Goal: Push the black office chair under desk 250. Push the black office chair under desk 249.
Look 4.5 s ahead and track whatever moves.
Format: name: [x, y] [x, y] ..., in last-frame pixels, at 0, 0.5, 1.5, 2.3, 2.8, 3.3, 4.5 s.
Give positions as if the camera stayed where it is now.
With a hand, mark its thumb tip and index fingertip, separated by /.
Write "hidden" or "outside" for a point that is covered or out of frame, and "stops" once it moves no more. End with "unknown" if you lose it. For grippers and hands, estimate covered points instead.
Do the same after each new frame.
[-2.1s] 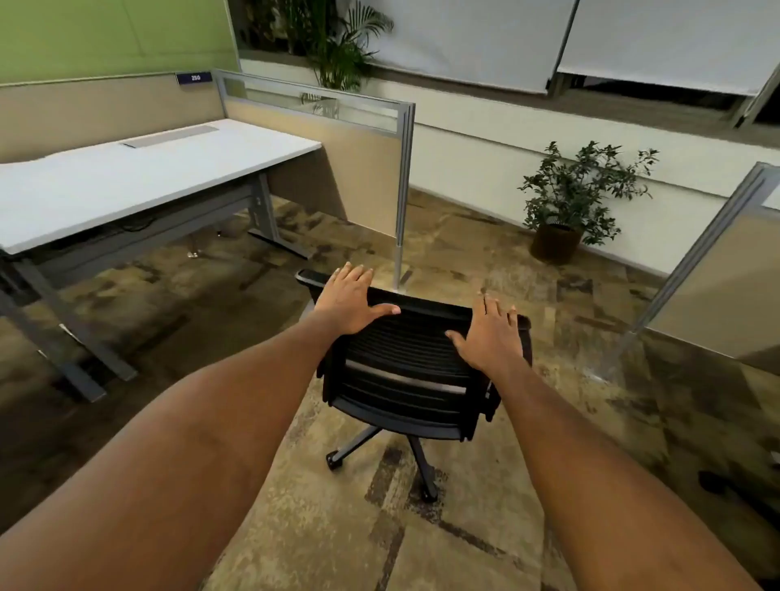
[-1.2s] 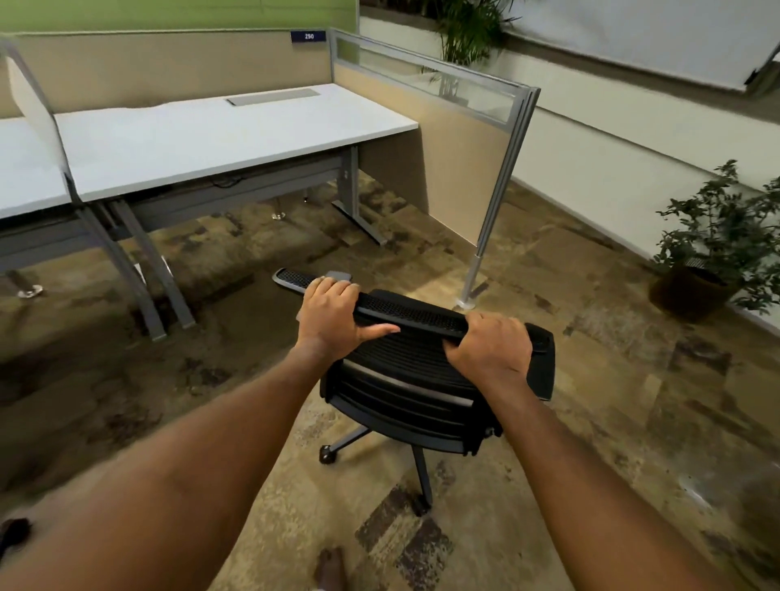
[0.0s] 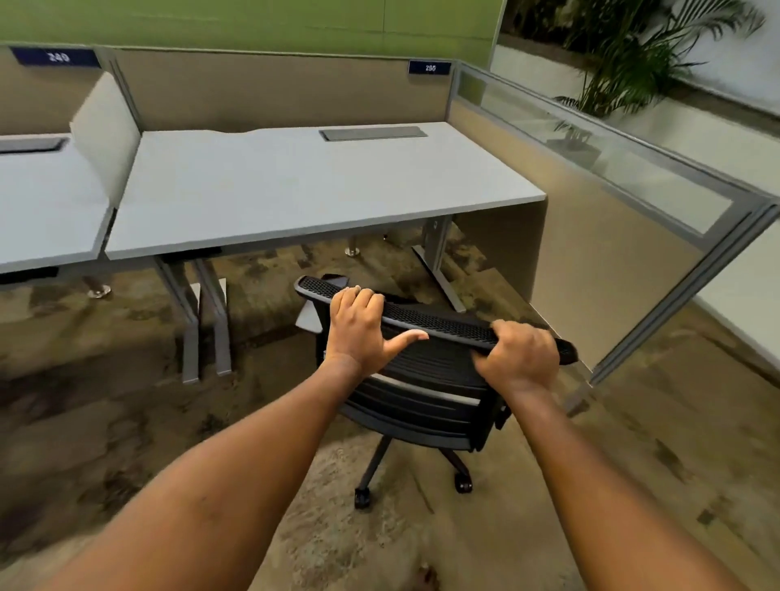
black mesh office chair: [417, 384] [401, 320] [390, 282] [333, 295] stops
left hand: [421, 325]/[378, 309] [408, 242]/[369, 237] [379, 207]/[356, 194] [372, 477]/[326, 480] outside unknown
right hand: [476, 346]/[494, 340] [448, 272]/[461, 262] [431, 221]/[451, 193] [405, 425]/[408, 394] outside unknown

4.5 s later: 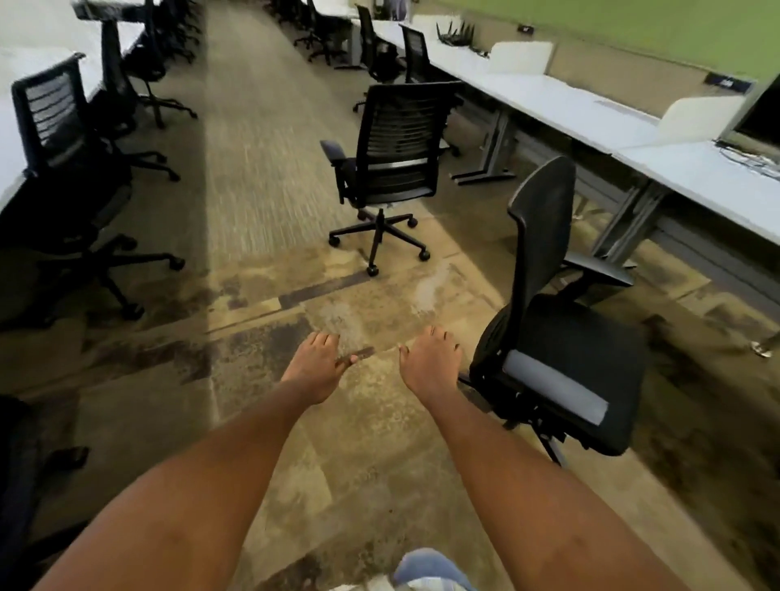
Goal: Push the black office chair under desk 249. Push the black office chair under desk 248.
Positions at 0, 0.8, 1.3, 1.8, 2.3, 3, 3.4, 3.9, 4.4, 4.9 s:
black mesh office chair: [548, 329] [548, 329] [564, 328] [542, 337] [575, 347] [654, 333] [690, 326] [710, 319] [694, 331] [694, 331]
left hand: [353, 355]/[334, 335] [426, 211]/[428, 193] [503, 187]/[525, 160] [542, 186]/[564, 181] [591, 190]/[607, 188] [675, 197]/[693, 192] [712, 195]/[732, 189] [735, 192]/[759, 185] [722, 197]/[736, 179] [621, 229]/[614, 215]
right hand: [403, 344]/[429, 336] [447, 185]/[482, 169] [514, 198]/[539, 197] [544, 197]/[551, 203] [594, 206]/[601, 211] [705, 217]/[714, 221] [746, 229]/[758, 226] outside [750, 215]/outside [651, 232]/[670, 231]

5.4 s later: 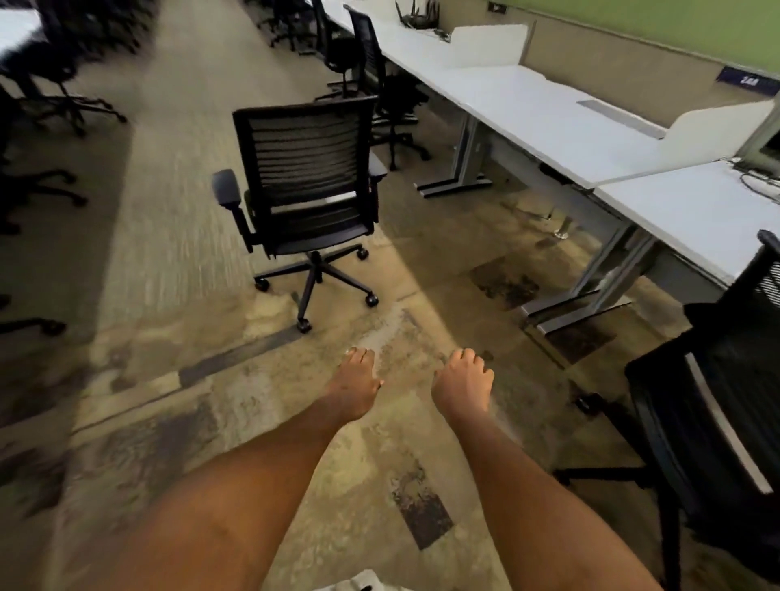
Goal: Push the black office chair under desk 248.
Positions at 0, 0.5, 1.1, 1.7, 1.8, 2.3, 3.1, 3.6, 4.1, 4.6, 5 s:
black mesh office chair: [311, 195] [311, 195] [311, 195] [311, 195] [311, 201] [319, 211] [325, 213] [334, 207] [355, 200] [393, 203] [418, 200]
left hand: [381, 375]/[368, 346] [227, 355]/[213, 333] [205, 252]/[190, 248] [244, 136]/[223, 119] [252, 124]/[231, 104] [289, 113]/[265, 114] [321, 98]/[295, 112] [319, 93]/[296, 105] [323, 88]/[307, 96] [354, 84]/[341, 92] [386, 86]/[372, 90]
right hand: [442, 369]/[457, 359] [271, 346]/[292, 330] [240, 251]/[249, 239] [272, 146]/[279, 132] [279, 135]/[286, 122] [321, 120]/[319, 92] [341, 105]/[341, 105] [343, 100]/[344, 100] [347, 101]/[352, 99] [379, 97]/[384, 93] [410, 96]/[415, 93]

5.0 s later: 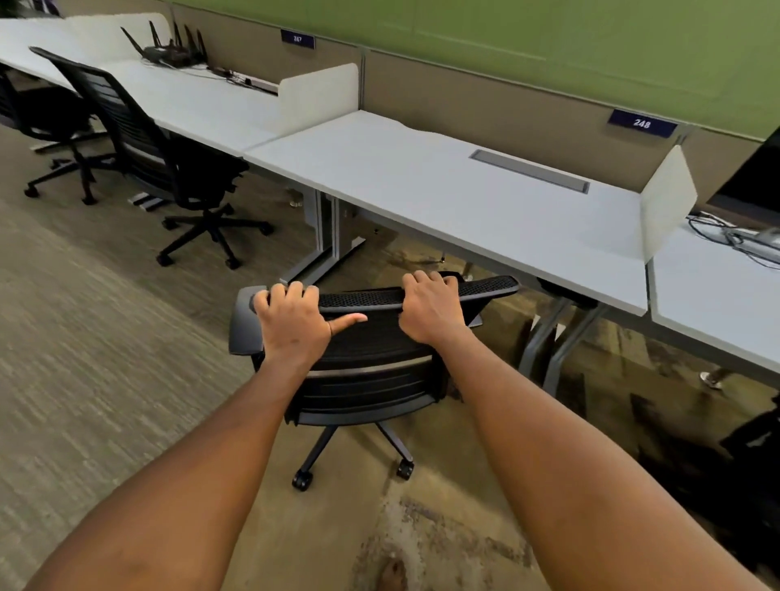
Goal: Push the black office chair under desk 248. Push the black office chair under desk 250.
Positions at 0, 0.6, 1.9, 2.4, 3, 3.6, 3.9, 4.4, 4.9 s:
black mesh office chair: [366, 359] [384, 323] [399, 288] [393, 278] [393, 278] [393, 278] hidden hidden hidden
left hand: [360, 312]/[306, 312] [386, 246]/[345, 244] [395, 232]/[375, 208] [430, 345]/[422, 340] [559, 586]/[535, 553] outside outside unknown
right hand: [406, 305]/[408, 292] [422, 251]/[424, 238] [422, 264]/[444, 247] [440, 366]/[467, 362] outside outside outside unknown

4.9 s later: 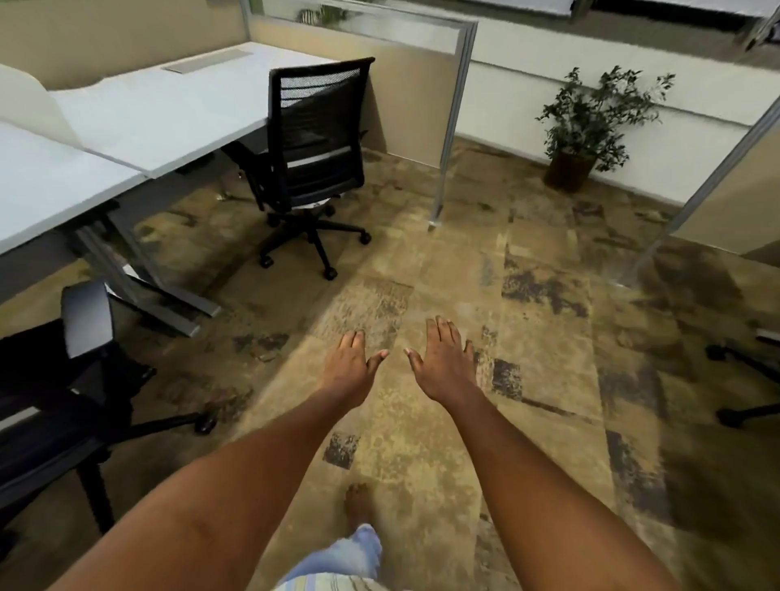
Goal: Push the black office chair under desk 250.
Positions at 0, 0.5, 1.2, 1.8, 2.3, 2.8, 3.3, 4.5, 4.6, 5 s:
black mesh office chair: [311, 158] [311, 158] [311, 158] [311, 158] [310, 168] [310, 180] [333, 191] [336, 189] [333, 188] [317, 187]
left hand: [385, 345]/[359, 327] [410, 235]/[389, 230] [402, 149]/[381, 149] [359, 84]/[342, 84] [323, 53]/[303, 54] [339, 68]/[312, 73] [366, 84]/[342, 87] [380, 72]/[364, 85] [374, 70]/[358, 83] [355, 66]/[340, 80]
right hand: [410, 340]/[432, 314] [432, 233]/[448, 219] [415, 153]/[418, 140] [370, 93]/[373, 79] [349, 67]/[348, 48] [352, 79]/[347, 70] [383, 90]/[379, 84] [383, 81]/[386, 74] [377, 79]/[380, 72] [359, 78]/[359, 71]

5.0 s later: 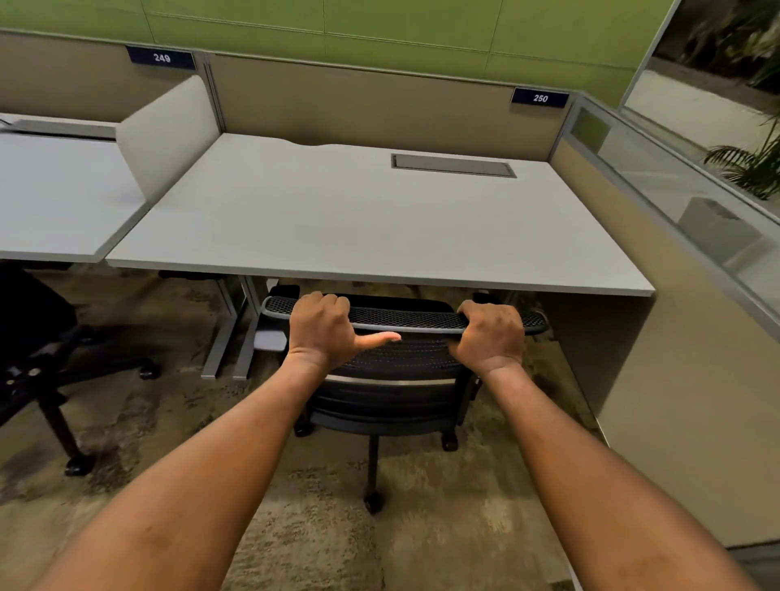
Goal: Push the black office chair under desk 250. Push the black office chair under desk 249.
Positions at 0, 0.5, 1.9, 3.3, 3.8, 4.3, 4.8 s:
black mesh office chair: [392, 378] [383, 355] [379, 326] [394, 328] [393, 322] [390, 313] [390, 313]
left hand: [395, 329]/[335, 331] [386, 289]/[335, 290] [368, 248]/[327, 251] [398, 258]/[356, 254] [381, 251]/[340, 244] [262, 340]/[218, 316] outside
right hand: [452, 338]/[463, 327] [459, 291]/[451, 285] [442, 257]/[432, 251] [465, 262]/[457, 256] [450, 263]/[450, 243] [329, 323]/[342, 288] outside

